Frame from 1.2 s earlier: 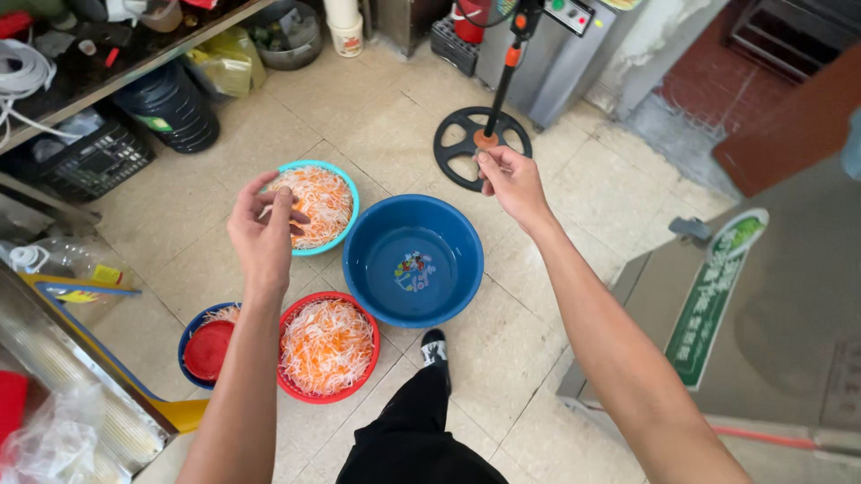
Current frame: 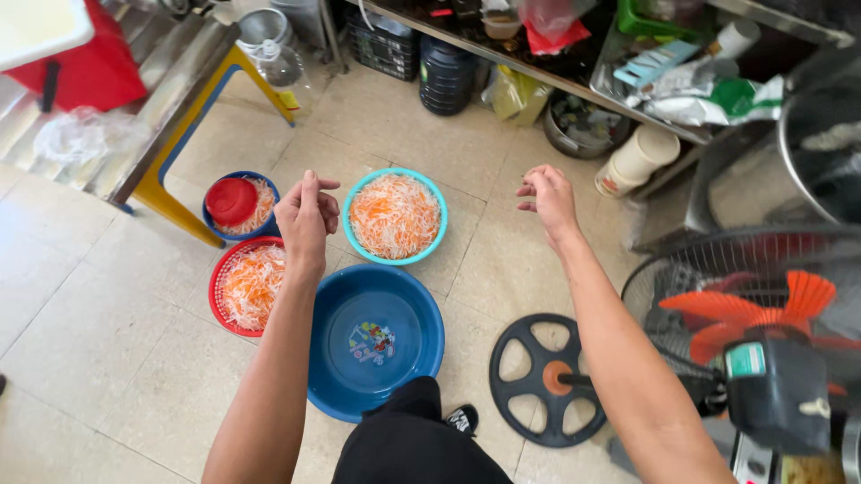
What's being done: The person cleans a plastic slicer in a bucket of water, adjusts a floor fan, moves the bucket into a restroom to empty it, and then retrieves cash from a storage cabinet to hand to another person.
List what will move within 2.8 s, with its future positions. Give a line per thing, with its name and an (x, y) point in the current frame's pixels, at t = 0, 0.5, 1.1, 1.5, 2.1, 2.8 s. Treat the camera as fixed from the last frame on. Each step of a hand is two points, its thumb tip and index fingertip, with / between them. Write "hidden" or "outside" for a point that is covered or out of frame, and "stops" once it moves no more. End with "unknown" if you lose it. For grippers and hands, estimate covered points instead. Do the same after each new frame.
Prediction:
left hand: (307, 174)/(335, 187) (310, 125)/(331, 130) (296, 130)/(308, 125) (372, 207)/(374, 197) (424, 253)/(430, 253) (419, 260)/(420, 259)
right hand: (530, 175)/(527, 180) (437, 99)/(427, 89) (337, 43)/(318, 46) (312, 117)/(305, 131) (354, 187)/(352, 192) (350, 184)/(350, 185)

